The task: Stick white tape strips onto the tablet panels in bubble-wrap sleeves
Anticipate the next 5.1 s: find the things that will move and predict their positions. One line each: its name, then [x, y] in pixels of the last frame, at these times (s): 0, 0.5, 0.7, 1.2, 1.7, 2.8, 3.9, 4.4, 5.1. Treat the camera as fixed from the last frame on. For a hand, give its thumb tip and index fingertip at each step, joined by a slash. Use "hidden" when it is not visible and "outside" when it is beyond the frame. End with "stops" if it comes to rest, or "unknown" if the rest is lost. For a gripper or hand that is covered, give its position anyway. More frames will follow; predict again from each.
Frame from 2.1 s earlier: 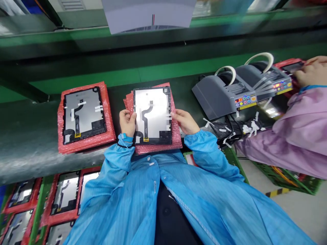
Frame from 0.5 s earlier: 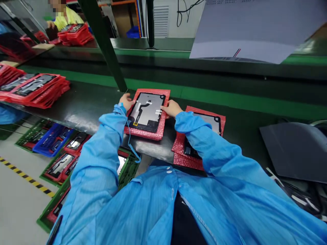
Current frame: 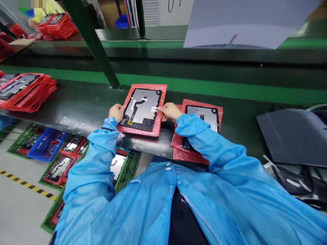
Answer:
white tape strip: hidden hidden hidden outside [305, 146] [204, 118] hidden hidden hidden
white tape strip: hidden hidden hidden hidden hidden hidden outside outside [267, 133]
white tape strip: hidden hidden hidden hidden hidden hidden hidden outside [245, 141]
left hand: [123, 107]/[123, 109] [147, 130]/[147, 117] [162, 130]/[164, 118] [196, 121]/[197, 117] [197, 127]/[200, 124] [196, 126]/[202, 123] [205, 121]/[207, 113] [219, 124]/[222, 118] [245, 139]/[233, 138]
right hand: [156, 109]/[159, 112] [156, 116]/[158, 117] [172, 125]/[175, 127] outside [304, 149]/[297, 155] [205, 117]/[203, 119] outside outside [247, 138]/[264, 136]

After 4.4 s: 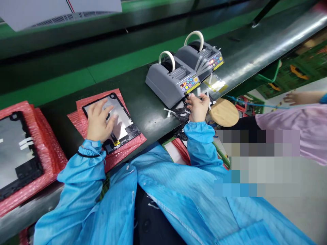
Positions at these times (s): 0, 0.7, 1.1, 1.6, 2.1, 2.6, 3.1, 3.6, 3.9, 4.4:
white tape strip: [199, 92] [141, 103] [131, 101] [131, 103] [130, 104] [127, 107] [126, 112] stops
white tape strip: [191, 96] [138, 118] [128, 115] stops
left hand: [116, 115]/[116, 107] [136, 116]/[134, 119] [123, 115]/[122, 120] [125, 116]/[125, 120] [125, 116]/[125, 120] [119, 111]/[118, 112] [121, 112]/[120, 116] [122, 113]/[123, 116] [123, 113]/[123, 116] [121, 114]/[120, 114]
right hand: [192, 92]/[199, 96] [135, 116]/[145, 105] [126, 114]/[136, 104] [129, 115]/[133, 105] [130, 117]/[133, 106] [123, 108]/[131, 106] [124, 111]/[129, 110] [129, 112]/[130, 113] [129, 112]/[130, 114] [133, 113]/[127, 114]

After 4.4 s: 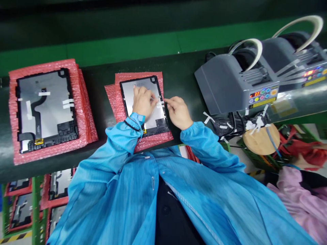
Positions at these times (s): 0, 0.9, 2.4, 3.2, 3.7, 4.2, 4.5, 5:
tablet panel in red bubble-wrap sleeve: [145, 107] [147, 105] [49, 107] [44, 107] stops
white tape strip: [143, 97] [143, 97] [41, 92] stops
white tape strip: [160, 103] hidden [71, 96] [65, 100] stops
white tape strip: [160, 106] hidden [71, 100] [65, 105] stops
white tape strip: hidden hidden hidden [242, 110] [141, 100] [142, 100] [143, 99] hidden
left hand: [154, 100]/[154, 100] [121, 115]/[121, 118] [8, 136]/outside [135, 103]/[137, 102] [138, 110]/[143, 105] [139, 110]/[144, 104] [139, 110]/[144, 105] [136, 109]/[139, 96]
right hand: [168, 104]/[160, 102] [158, 94]/[157, 96] [104, 124]/[111, 118] [239, 107]/[236, 117] [143, 97]/[144, 101] [143, 97]/[143, 101] [139, 100]/[144, 100] [216, 106]/[213, 117]

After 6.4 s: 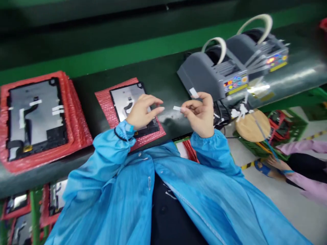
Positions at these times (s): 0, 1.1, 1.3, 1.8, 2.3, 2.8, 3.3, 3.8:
white tape strip: [194, 93] [156, 95] [155, 95] [156, 93] [150, 103] [148, 105] stops
white tape strip: [177, 108] [149, 109] stops
left hand: [162, 109]/[159, 107] [147, 108]/[145, 113] [147, 109]/[145, 113] [146, 110]/[143, 112] [146, 102]/[144, 106] [143, 104]/[144, 107] [144, 106]/[144, 108] [146, 106]/[145, 107]
right hand: [181, 109]/[194, 98] [151, 108]/[155, 98] [151, 109]/[155, 99] [151, 108]/[157, 96] [146, 103]/[151, 105] [150, 104]/[151, 106] [150, 106]/[152, 107] [155, 114]/[150, 107]

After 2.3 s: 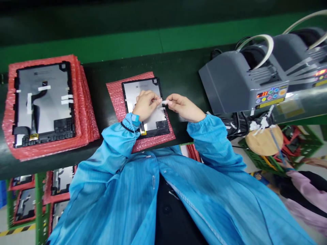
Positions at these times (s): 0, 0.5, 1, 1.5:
right hand: [162, 103]/[166, 105] [164, 103]/[165, 104] [163, 104]/[165, 106] [168, 114]/[163, 105]

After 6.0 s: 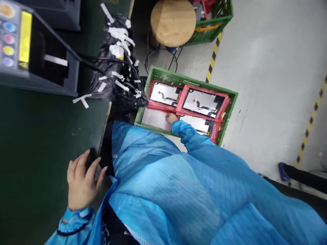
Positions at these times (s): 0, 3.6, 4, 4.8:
bunch of tablet panels in red sleeves: hidden [212, 107] [107, 138] [29, 200]
left hand: [102, 165]/[102, 156] [110, 155]/[109, 150] [109, 227]/[106, 147] [42, 201]/[31, 203]
right hand: [161, 119]/[162, 116] [202, 104]/[209, 103] [103, 149]/[97, 130] outside/[20, 168]

